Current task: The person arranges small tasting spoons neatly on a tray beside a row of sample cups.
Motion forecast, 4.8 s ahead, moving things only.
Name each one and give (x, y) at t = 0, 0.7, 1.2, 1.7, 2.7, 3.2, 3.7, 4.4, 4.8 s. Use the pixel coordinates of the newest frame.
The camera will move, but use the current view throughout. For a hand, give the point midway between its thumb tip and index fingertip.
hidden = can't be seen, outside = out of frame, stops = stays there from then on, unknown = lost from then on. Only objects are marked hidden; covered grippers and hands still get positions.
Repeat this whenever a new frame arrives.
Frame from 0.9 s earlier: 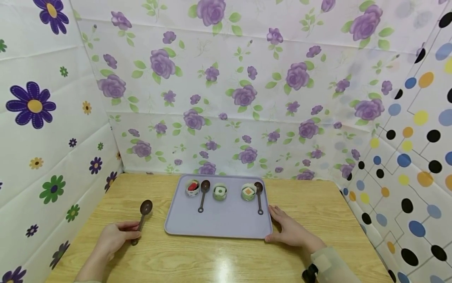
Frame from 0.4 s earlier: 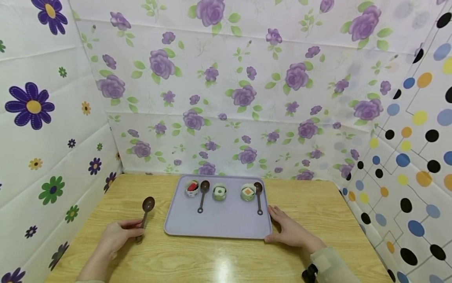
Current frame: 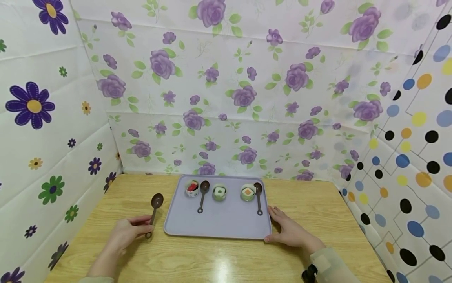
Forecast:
brown plastic spoon: (154, 212) (179, 205) (201, 204) (222, 206) (234, 197) stops
left hand: (153, 219) (177, 212) (198, 211) (219, 212) (232, 202) stops

